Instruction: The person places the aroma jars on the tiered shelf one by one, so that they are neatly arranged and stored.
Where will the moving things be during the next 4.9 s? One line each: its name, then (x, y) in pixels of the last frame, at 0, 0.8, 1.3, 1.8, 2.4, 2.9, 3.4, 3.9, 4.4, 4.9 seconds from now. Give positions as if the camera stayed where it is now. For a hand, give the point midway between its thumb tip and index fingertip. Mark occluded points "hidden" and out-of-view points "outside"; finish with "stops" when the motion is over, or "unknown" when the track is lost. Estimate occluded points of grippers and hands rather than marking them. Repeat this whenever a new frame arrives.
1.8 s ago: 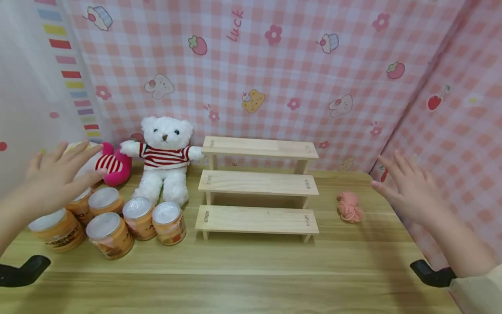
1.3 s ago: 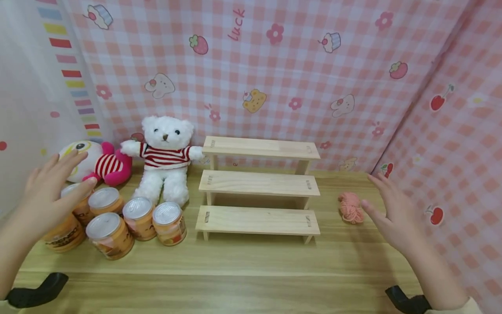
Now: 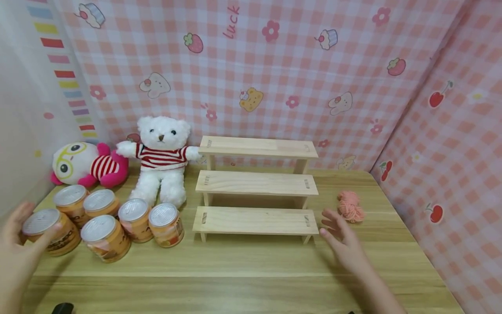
orange aroma jar: (53, 232) (51, 232) (50, 233) (36, 222) (52, 195) (107, 173) (174, 157) (233, 146) (263, 134) (277, 127)
left hand: (52, 211) (53, 222) (53, 222) (40, 212) (58, 185) (113, 162) (179, 144) (235, 135) (264, 124) (277, 117)

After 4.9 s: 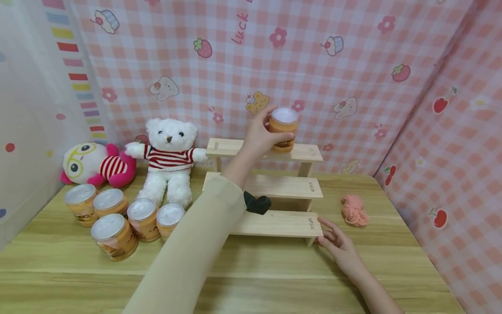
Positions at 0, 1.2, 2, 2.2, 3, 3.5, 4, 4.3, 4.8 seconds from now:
left hand: (283, 121) (281, 120) (254, 135) (241, 153) (169, 193) (123, 210) (114, 220) (115, 224) (115, 225)

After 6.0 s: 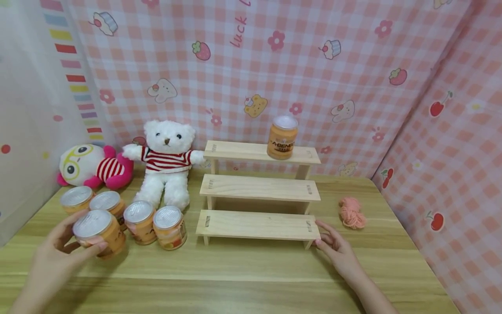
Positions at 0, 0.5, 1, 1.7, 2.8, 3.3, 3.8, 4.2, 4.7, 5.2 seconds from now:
orange aroma jar: (100, 234) (102, 223) (132, 201) (197, 181) (229, 133) (236, 134) stops
left hand: (102, 221) (104, 209) (135, 192) (198, 169) (229, 123) (236, 122) (239, 123) (232, 123) (221, 134) (190, 158)

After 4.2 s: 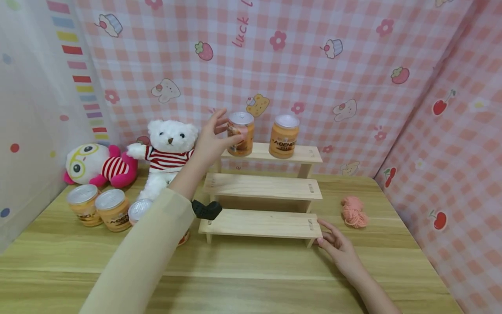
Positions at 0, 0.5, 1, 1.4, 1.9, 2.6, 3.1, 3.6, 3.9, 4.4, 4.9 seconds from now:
left hand: (235, 123) (223, 133) (193, 157) (158, 171) (119, 180) (83, 184) (81, 193) (87, 194) (89, 194) stops

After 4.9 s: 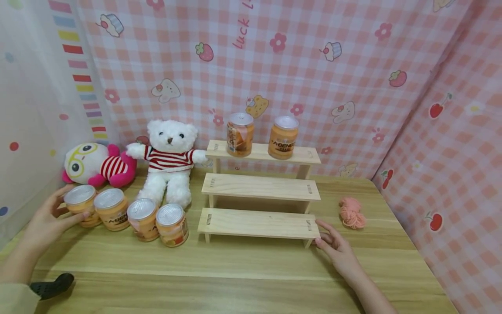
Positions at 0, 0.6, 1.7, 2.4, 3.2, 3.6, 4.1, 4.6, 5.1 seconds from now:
orange aroma jar: (84, 206) (73, 207) (88, 179) (154, 178) (234, 186) (267, 186) (283, 177) (286, 172) (285, 173)
left hand: (90, 196) (74, 197) (90, 170) (152, 169) (233, 177) (265, 178) (281, 168) (283, 163) (283, 164)

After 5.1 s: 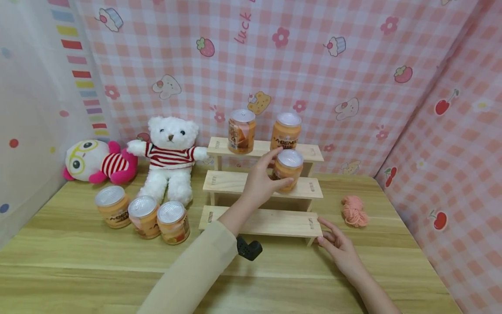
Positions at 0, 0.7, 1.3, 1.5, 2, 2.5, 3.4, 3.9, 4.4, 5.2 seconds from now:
orange aroma jar: (115, 207) (115, 207) (115, 207) (115, 207) (115, 207) (115, 207) (115, 207) (115, 207) (113, 208) (104, 207)
left hand: (285, 162) (276, 163) (252, 177) (240, 181) (198, 191) (154, 195) (108, 194) (112, 196) (116, 198) (109, 195)

